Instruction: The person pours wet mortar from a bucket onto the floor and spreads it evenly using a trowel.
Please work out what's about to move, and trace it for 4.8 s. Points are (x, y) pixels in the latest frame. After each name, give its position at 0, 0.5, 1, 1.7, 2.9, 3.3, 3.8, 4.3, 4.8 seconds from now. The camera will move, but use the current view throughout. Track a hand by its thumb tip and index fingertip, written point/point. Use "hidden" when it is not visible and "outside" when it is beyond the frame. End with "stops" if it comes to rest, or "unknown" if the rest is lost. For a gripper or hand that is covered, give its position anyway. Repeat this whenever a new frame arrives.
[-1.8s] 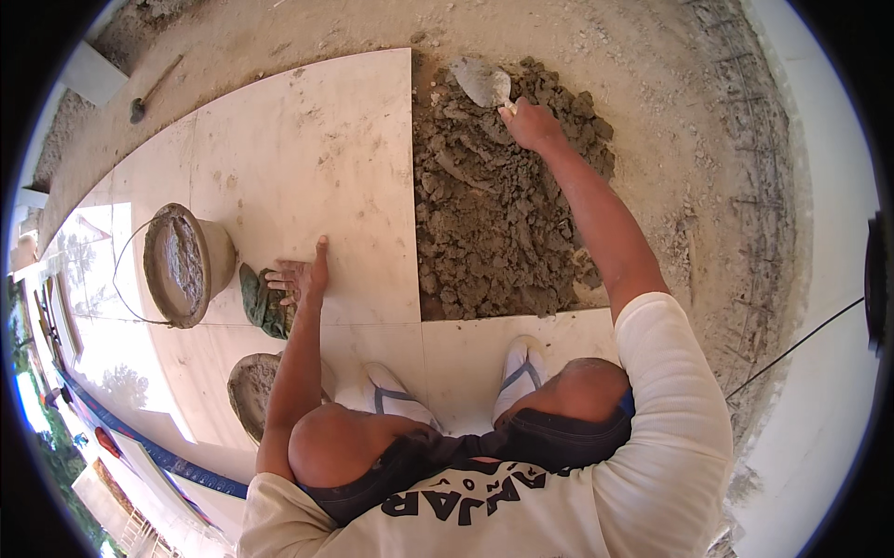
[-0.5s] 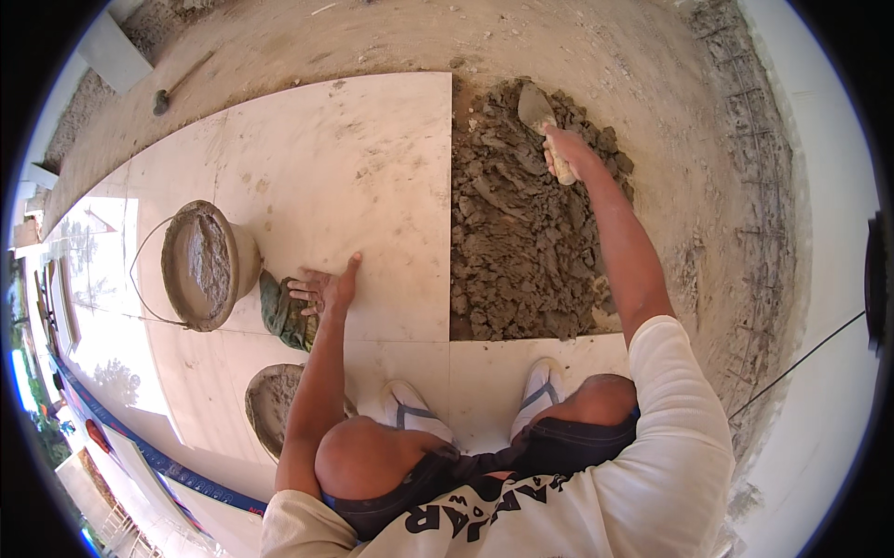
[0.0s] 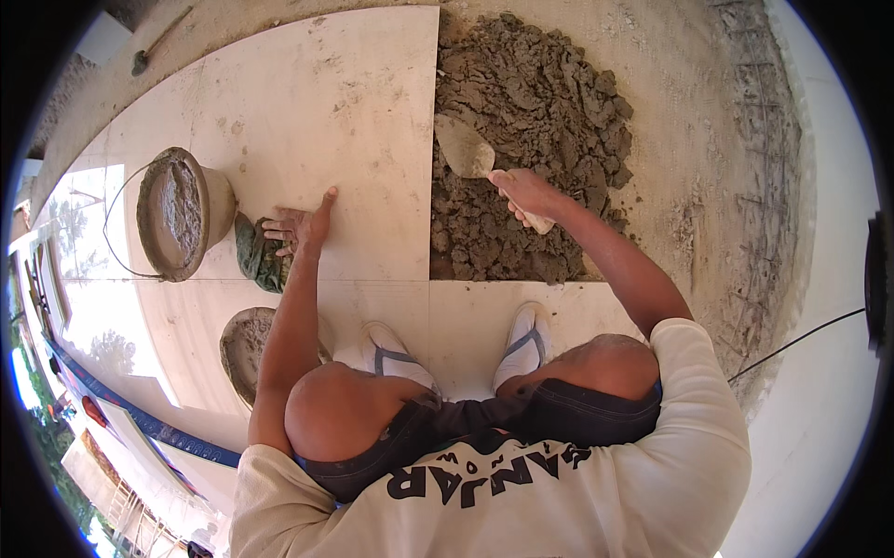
metal trowel with wooden handle: (478, 160) (508, 220) (496, 245) (534, 221) (594, 245) (622, 233) (572, 216) (517, 235) (497, 245)
right hand: (494, 175)/(505, 196) (526, 249)/(544, 244) (527, 273)/(538, 257) (565, 254)/(580, 241) (603, 280)/(618, 267) (626, 265)/(641, 264) (567, 252)/(581, 255) (539, 277)/(554, 266) (530, 278)/(543, 262)

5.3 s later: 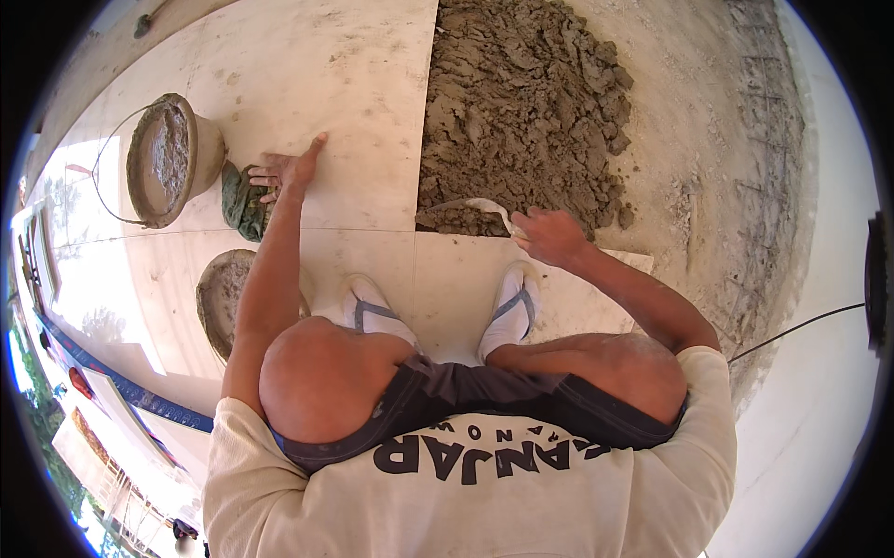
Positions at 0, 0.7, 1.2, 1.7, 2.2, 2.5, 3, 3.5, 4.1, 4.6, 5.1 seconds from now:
metal trowel with wooden handle: (481, 208) (484, 211) (484, 182) (510, 90) (558, 87) (593, 125) (680, 197) (685, 266) (699, 250) (694, 290) (694, 290)
mortar-stained bucket with wire handle: (236, 303) (236, 303) (236, 303) (266, 311) (233, 334) (255, 320) (252, 316) (384, 354) (797, 397) (777, 337) (710, 266)
right hand: (518, 241)/(524, 222) (520, 245)/(523, 227) (518, 211)/(534, 199) (533, 115)/(553, 117) (567, 116)/(582, 130) (595, 156)/(602, 169) (667, 203)/(661, 221) (662, 271)/(670, 279) (683, 264)/(689, 264) (621, 196)/(584, 177) (688, 271)/(677, 243)

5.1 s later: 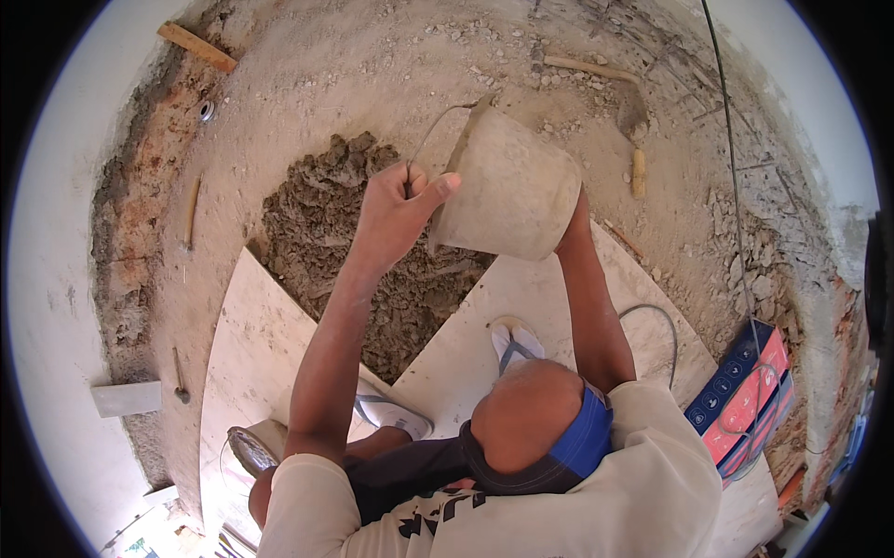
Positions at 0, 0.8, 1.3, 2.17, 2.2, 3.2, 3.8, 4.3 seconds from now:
metal trowel with wooden handle: (634, 134) (634, 134) (634, 134) (634, 134) (634, 134) (626, 127) (366, 144) (259, 256)
mortar-stained bucket with wire handle: (506, 181) (462, 191) (433, 183) (441, 147) (439, 136) (217, 191) (245, 294) (256, 297)
left hand: (447, 178)/(411, 200) (409, 206)/(409, 222) (383, 211)/(380, 231) (384, 149)/(376, 162) (380, 145)/(371, 158) (232, 256)/(226, 259) (277, 352)/(257, 338) (242, 303)/(234, 287)
right hand: (565, 166)/(533, 161) (484, 140)/(501, 132) (455, 126)/(474, 125) (469, 74)/(481, 84) (473, 71)/(484, 81) (624, 155)/(626, 161) (421, 176)/(431, 160) (296, 258)/(282, 235)

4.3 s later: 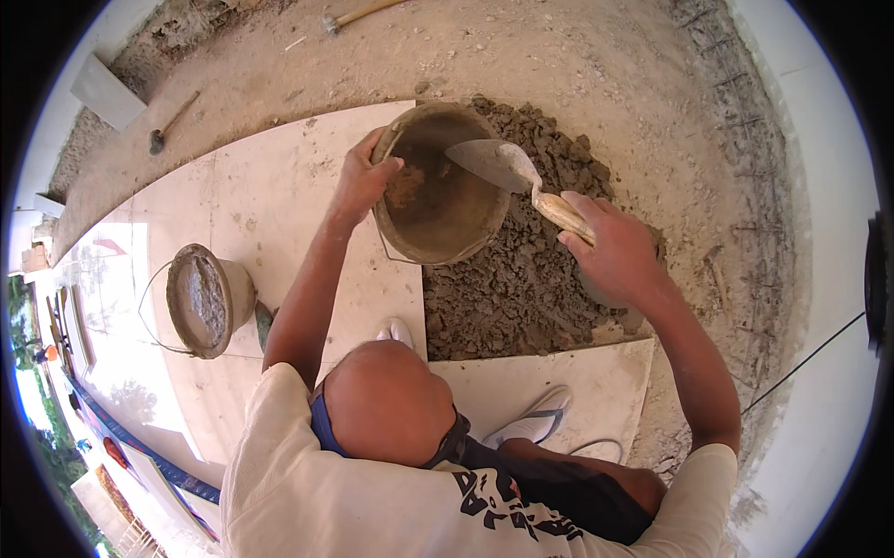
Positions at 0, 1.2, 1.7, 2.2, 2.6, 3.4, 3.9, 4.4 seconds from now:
metal trowel with wooden handle: (517, 173) (497, 211) (454, 241) (418, 233) (427, 213) (444, 188) (456, 204) (486, 208)
mortar-stained bucket with wire handle: (439, 183) (465, 210) (435, 205) (435, 195) (442, 193) (442, 192) (440, 209) (458, 219)
left hand: (400, 160)/(404, 134) (430, 196)/(448, 156) (395, 191)/(408, 153) (390, 177)/(401, 141) (397, 176)/(411, 138) (399, 174)/(414, 138) (395, 181)/(413, 146) (414, 192)/(435, 158)
right hand: (570, 237)/(572, 200) (507, 262)/(508, 234) (476, 271)/(472, 267) (457, 249)/(448, 252) (460, 238)/(445, 233) (466, 248)/(465, 216) (494, 261)/(484, 225) (506, 270)/(500, 232)

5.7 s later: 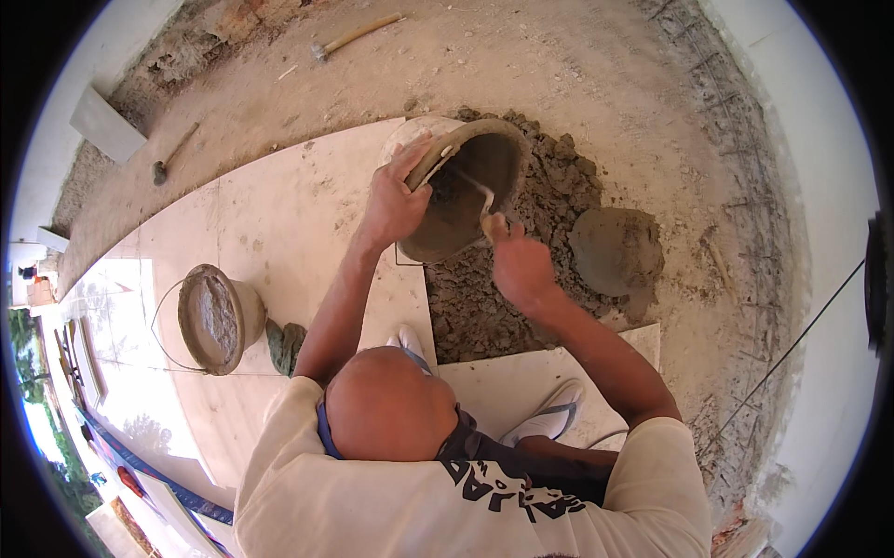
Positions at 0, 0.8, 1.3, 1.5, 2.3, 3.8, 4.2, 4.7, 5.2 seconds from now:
metal trowel with wooden handle: (485, 194) (489, 190) (456, 189) (508, 166) (656, 151) (656, 261) (657, 258) (691, 266) (659, 262)
mortar-stained bucket with wire handle: (458, 188) (466, 163) (431, 159) (360, 153) (384, 109) (308, 185) (273, 212) (293, 191) (293, 191)
left hand: (417, 188)/(431, 142) (432, 189)/(471, 141) (368, 162)/(362, 128) (303, 174)/(294, 146) (361, 162)/(365, 132) (238, 217)/(222, 215) (223, 245)/(211, 250) (277, 259)/(263, 262) (383, 240)/(354, 222)
right hand: (504, 249)/(501, 214) (516, 245)/(514, 225) (497, 244)/(487, 228) (528, 227)/(526, 207) (644, 212)/(661, 198) (634, 314)/(651, 309) (641, 310)/(656, 302) (670, 306)/(675, 309) (647, 295)/(659, 292)

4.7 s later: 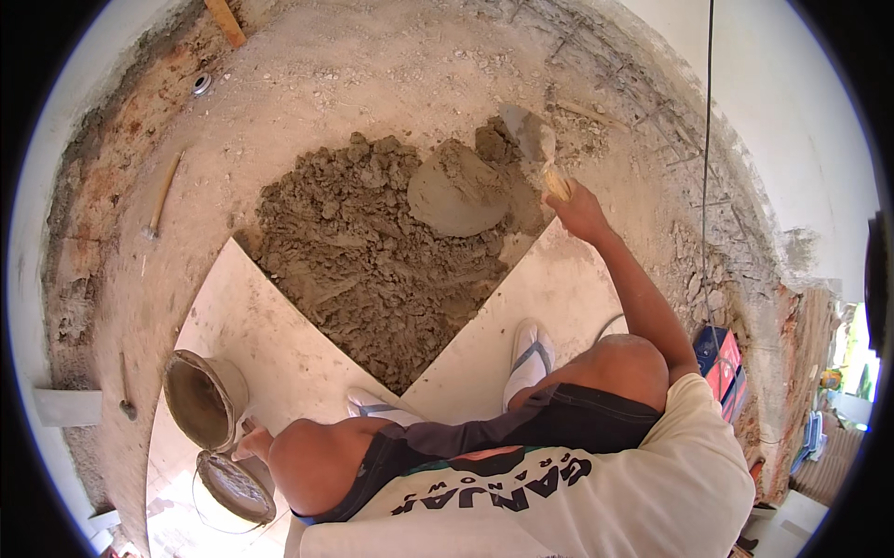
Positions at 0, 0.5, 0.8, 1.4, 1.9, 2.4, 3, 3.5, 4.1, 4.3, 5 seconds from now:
metal trowel with wooden handle: (539, 144) (517, 161) (536, 144) (508, 213) (547, 174) (552, 168) (544, 225) (531, 219) (507, 199) (502, 207) (508, 199)
left hand: (240, 406)/(236, 415) (293, 333)/(265, 337) (278, 309)/(248, 318) (271, 289)/(229, 306) (277, 290)/(231, 307) (284, 302)/(249, 298) (292, 323)/(272, 318) (299, 312)/(283, 327) (282, 294)/(259, 304) (280, 298)/(259, 308) (264, 291)/(235, 305)
right hand: (546, 195)/(559, 191) (528, 198)/(540, 184) (550, 200)/(566, 189) (510, 244)/(527, 233) (539, 222)/(560, 221) (535, 212)/(557, 213) (539, 269)/(556, 259) (524, 256)/(539, 253) (497, 256)/(519, 257) (483, 251)/(504, 255) (502, 241)/(509, 254)

